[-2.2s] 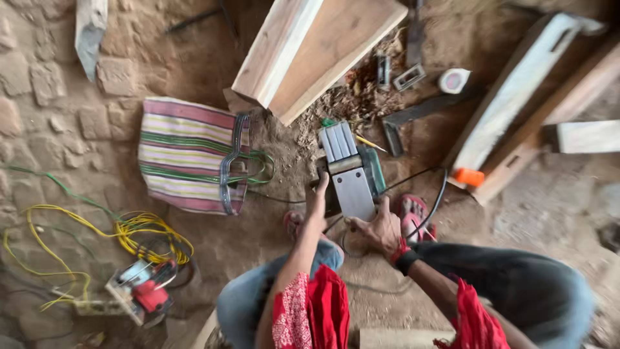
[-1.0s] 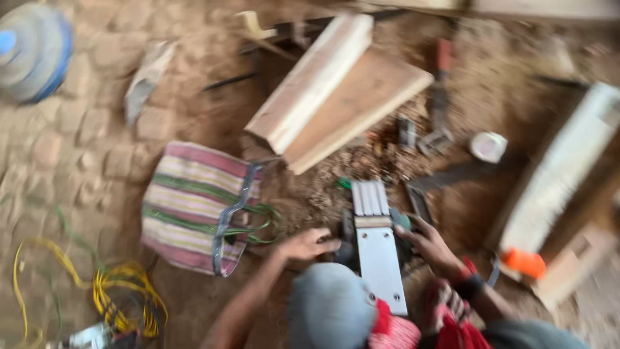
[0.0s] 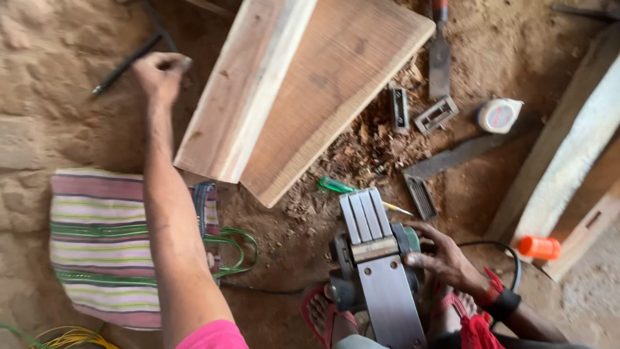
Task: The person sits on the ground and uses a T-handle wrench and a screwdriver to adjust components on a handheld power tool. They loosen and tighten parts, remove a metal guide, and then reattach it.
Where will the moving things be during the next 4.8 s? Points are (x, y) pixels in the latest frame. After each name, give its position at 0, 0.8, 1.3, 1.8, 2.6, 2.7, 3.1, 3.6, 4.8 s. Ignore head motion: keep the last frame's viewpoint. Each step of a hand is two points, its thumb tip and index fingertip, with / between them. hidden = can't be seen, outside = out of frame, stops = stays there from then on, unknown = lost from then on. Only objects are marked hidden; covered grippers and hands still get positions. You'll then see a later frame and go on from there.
green electric planer with silver base: (379, 269) (360, 260) (366, 272) (372, 281) (373, 273) (366, 273) (351, 268) (351, 259) (350, 252)
metal T-handle wrench: (158, 39) outside (152, 325) (230, 261) (200, 249) (203, 249) (203, 242) (196, 241) (338, 255)
left hand: (201, 48)/(188, 43) outside outside (177, 297)/(180, 289) (163, 300)/(166, 288) (161, 300)/(165, 289) (157, 292)/(170, 261) (195, 242)/(204, 236) (353, 248)/(324, 189)
right hand: (408, 258)/(404, 224) (389, 232)/(384, 217) (401, 240)/(390, 226) (395, 256)/(393, 219) (392, 228)/(382, 211) (386, 237)/(379, 213) (371, 236)/(370, 210) (372, 232)/(372, 205) (367, 225)/(364, 200)

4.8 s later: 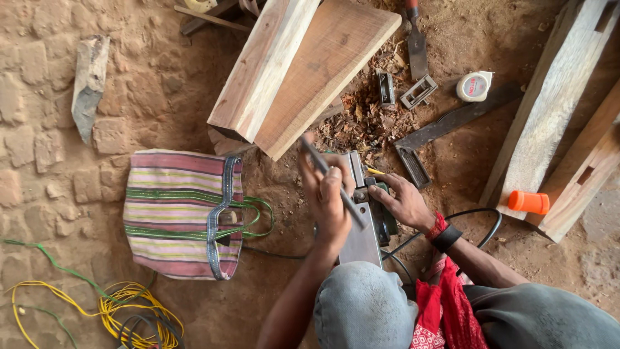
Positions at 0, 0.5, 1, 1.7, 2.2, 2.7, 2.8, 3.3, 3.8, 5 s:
green electric planer with silver base: (361, 217) (354, 214) stops
metal T-handle wrench: (332, 182) (339, 192) (336, 185) (331, 158) (328, 145) (328, 136) (327, 135) (332, 140) (342, 150) (330, 152)
left hand: (338, 167)/(319, 128) (349, 192)/(329, 175) (366, 173)/(329, 177) (347, 126)/(328, 147) (340, 136)/(324, 110) (330, 154)/(343, 141) (336, 152)/(341, 143) (349, 160)/(351, 153) (356, 166)/(354, 159) (360, 158)/(350, 150)
right hand: (373, 190)/(373, 173) (371, 188)/(369, 182) (363, 205)/(373, 185) (369, 302)/(337, 274) (351, 295)/(333, 279) (356, 289)/(336, 273) (358, 288)/(338, 273) (358, 289)/(337, 273) (359, 292)/(338, 274) (358, 294)/(337, 275)

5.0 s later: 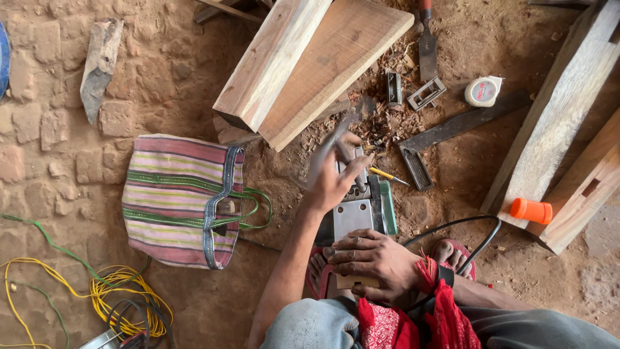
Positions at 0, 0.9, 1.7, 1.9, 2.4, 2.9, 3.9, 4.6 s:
metal T-handle wrench: (335, 147) (324, 156) (352, 161) (338, 163) (331, 155) (278, 165) (301, 190) (321, 173)
left hand: (365, 156)/(355, 147) (361, 154)/(351, 139) (372, 166)/(357, 165) (378, 167)/(364, 158) (352, 163)/(342, 161) (303, 162)/(297, 161) (333, 187)/(336, 188) (345, 181)/(335, 168)
right hand: (354, 292)/(333, 271) (369, 196)/(368, 172) (373, 197)/(366, 181) (373, 197)/(369, 180) (373, 199)/(369, 187) (371, 195)/(359, 176) (386, 178)/(383, 171) (360, 187)/(380, 154)

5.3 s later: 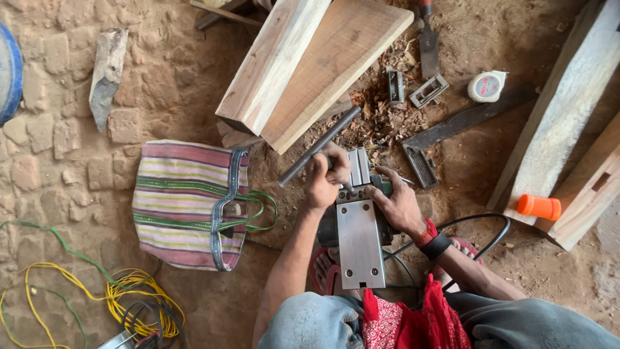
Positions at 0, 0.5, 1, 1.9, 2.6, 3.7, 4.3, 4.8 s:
green electric planer with silver base: (356, 217) (358, 216) (357, 216) (341, 218) (334, 222) (349, 219) (350, 216) (354, 215)
metal T-handle wrench: (325, 153) (331, 155) (342, 150) (290, 153) (284, 159) (317, 138) (322, 149) (324, 148)
left hand: (316, 159)/(342, 167) (310, 175)/(335, 146) (289, 157)/(353, 134) (287, 123)/(277, 134) (278, 120)/(266, 138) (309, 145)/(329, 135) (330, 157)/(332, 150) (340, 165)/(341, 159)
right hand: (369, 190)/(379, 167) (371, 188)/(380, 166) (368, 188)/(380, 167) (352, 202)/(368, 169) (350, 202)/(359, 183) (371, 199)/(372, 182) (372, 196)/(374, 181) (377, 194)/(376, 179)

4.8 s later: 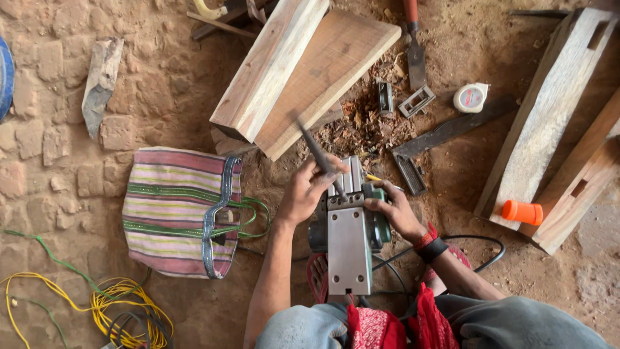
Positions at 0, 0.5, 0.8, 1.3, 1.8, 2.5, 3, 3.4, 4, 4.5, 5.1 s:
green electric planer with silver base: (348, 223) (360, 223) stops
metal T-handle wrench: (320, 157) (332, 155) (358, 145) (342, 152) (354, 150) (354, 150) (353, 155) (341, 156) (351, 155) (342, 156) (295, 154)
left hand: (334, 174)/(336, 167) (350, 169)/(346, 164) (360, 166)/(362, 153) (368, 167)/(369, 151) (376, 166)/(362, 167) (368, 175)/(370, 163) (364, 180)/(369, 166) (364, 175)/(360, 169) (365, 177)/(358, 168) (359, 171)/(351, 164) (323, 160)/(315, 158)
right hand: (370, 203)/(369, 187) (371, 199)/(366, 172) (376, 200)/(363, 175) (374, 201)/(365, 171) (373, 199)/(365, 180) (369, 201)/(361, 183) (363, 202)/(356, 187) (364, 202)/(356, 188) (368, 202)/(361, 189) (365, 202)/(360, 190) (354, 203)/(360, 194)

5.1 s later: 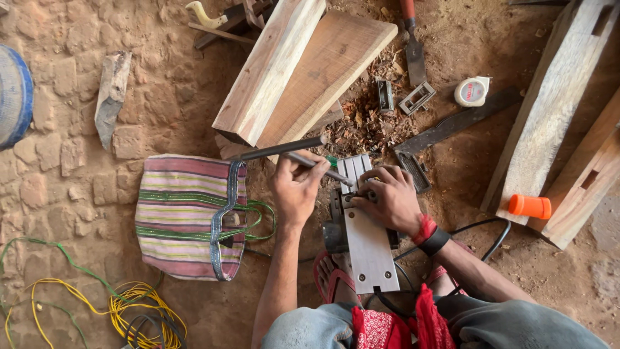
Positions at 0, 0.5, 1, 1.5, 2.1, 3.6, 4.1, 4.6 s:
green electric planer with silver base: (365, 223) (365, 222) (365, 222) (358, 224) (358, 222) (347, 229) stops
metal T-handle wrench: (294, 156) (304, 156) (323, 159) (323, 157) (316, 161) (283, 171) (283, 172) (287, 165)
left hand: (322, 160)/(314, 159) (329, 168)/(318, 162) (340, 172)/(333, 164) (337, 173)/(332, 167) (310, 166)/(315, 143) (288, 170)/(271, 168) (284, 168)/(265, 168) (291, 155)/(269, 157)
right hand: (357, 203)/(363, 193) (393, 168)/(391, 167) (421, 179)/(431, 173) (356, 208)/(384, 164) (367, 196)/(374, 179) (363, 247)/(391, 211) (346, 276)/(362, 259) (348, 275)/(351, 266)

